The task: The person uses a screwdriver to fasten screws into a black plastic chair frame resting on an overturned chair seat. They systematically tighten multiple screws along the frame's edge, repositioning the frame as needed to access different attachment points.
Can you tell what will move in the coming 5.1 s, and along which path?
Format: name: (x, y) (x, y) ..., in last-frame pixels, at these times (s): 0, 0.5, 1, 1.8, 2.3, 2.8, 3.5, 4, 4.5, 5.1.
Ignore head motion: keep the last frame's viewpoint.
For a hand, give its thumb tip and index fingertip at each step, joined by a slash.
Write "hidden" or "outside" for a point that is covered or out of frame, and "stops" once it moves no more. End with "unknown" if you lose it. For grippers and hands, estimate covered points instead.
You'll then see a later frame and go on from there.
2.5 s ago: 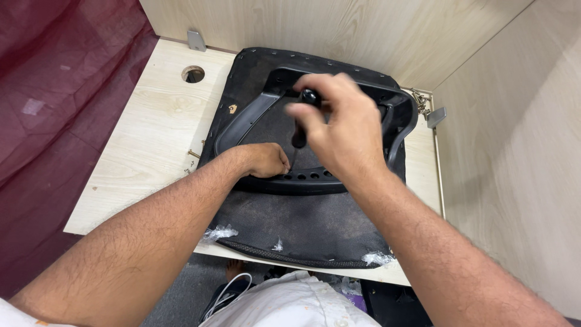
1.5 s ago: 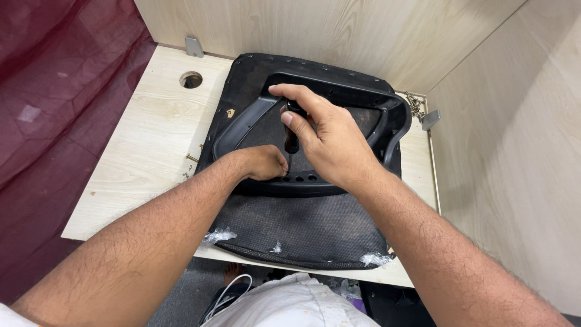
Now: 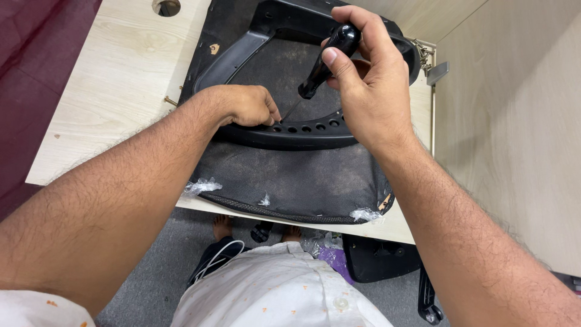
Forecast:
black-handled screwdriver: (320, 71) (324, 68) (324, 72) (400, 138) (377, 191) (372, 172) (372, 184) (374, 175) stops
black plastic armrest frame: (320, 132) (320, 133) (321, 137) (323, 132) (357, 112) (350, 113) (347, 89) (336, 73) (332, 64) (333, 64)
left hand: (268, 120)/(275, 117) (269, 121)/(276, 118) (269, 126)/(277, 122) (277, 123)/(261, 124) (309, 130)/(308, 130) (303, 174)/(295, 173) (316, 159)/(306, 161) (322, 152)/(312, 160) (329, 149)/(313, 153) (322, 147)/(301, 153)
right hand: (330, 53)/(337, 15) (329, 44)/(345, 17) (329, 60)/(335, 34) (424, 52)/(411, 59) (337, 128)/(365, 114) (342, 139)/(361, 118) (335, 137)/(365, 110) (338, 131)/(361, 97) stops

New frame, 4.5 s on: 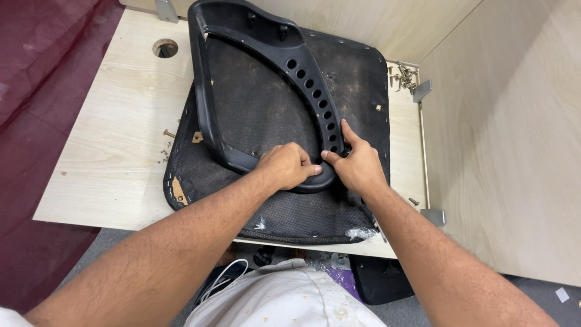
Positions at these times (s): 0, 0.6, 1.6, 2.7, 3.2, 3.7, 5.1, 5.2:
small metal screw: hidden hidden hidden (157, 154) (153, 155) (150, 154) (321, 158) (321, 157)
left hand: (321, 170)/(307, 175) (313, 169)/(295, 176) (278, 164)/(277, 159) (151, 159)/(151, 154) (149, 160)/(148, 156) (147, 157)/(146, 157) (315, 161)/(319, 160) (316, 160)/(319, 159)
right hand: (324, 157)/(347, 122) (326, 155)/(349, 123) (330, 151)/(347, 121) (332, 152)/(347, 130) (331, 153)/(347, 131) (329, 154)/(348, 132) (329, 155)/(330, 150) (331, 158)/(328, 155)

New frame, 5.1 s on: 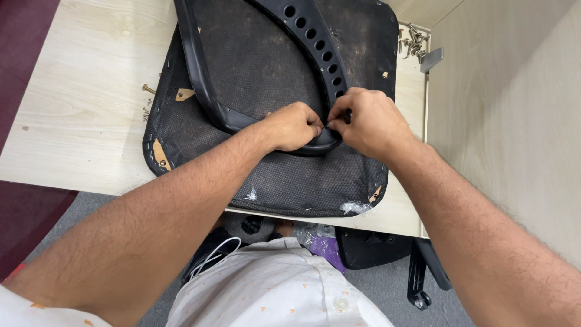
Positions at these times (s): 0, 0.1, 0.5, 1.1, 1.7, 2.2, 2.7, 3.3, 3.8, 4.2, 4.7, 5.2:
black-handled screwdriver: hidden hidden hidden (382, 148) (433, 98) (392, 83) (385, 87) (353, 93) (328, 83) (345, 81) (336, 83) (334, 69)
black plastic armrest frame: (327, 55) (326, 55) (326, 55) (326, 55) (326, 56) (327, 56) (327, 57) (326, 56) (311, 36) (324, 53) stops
right hand: (335, 125)/(336, 120) (337, 129)/(333, 125) (332, 131)/(332, 127) (330, 121)/(338, 115) (445, 43)/(451, 21) (410, 30)/(427, 20) (397, 36)/(409, 28) (348, 75)/(352, 60) (309, 87)/(299, 48) (340, 67)/(332, 24) (340, 70)/(322, 40) (335, 45)/(307, 4)

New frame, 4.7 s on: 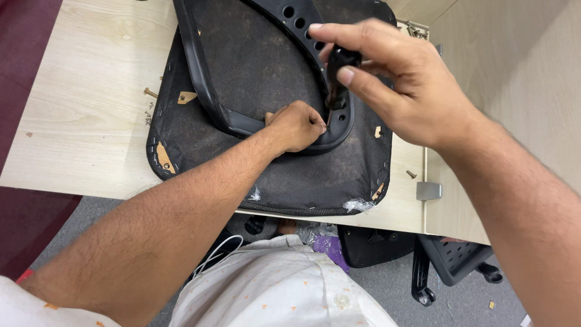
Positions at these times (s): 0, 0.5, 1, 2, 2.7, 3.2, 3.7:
black-handled screwdriver: (338, 84) (335, 70) (331, 81) (345, 72) (352, 73) (339, 89) (334, 85)
right hand: (342, 71)/(324, 42) (337, 46)/(308, 6) (329, 52)/(312, 23) (336, 41)/outside (351, 37)/(344, 13) (347, 72)/(329, 45) (333, 75)/(322, 40)

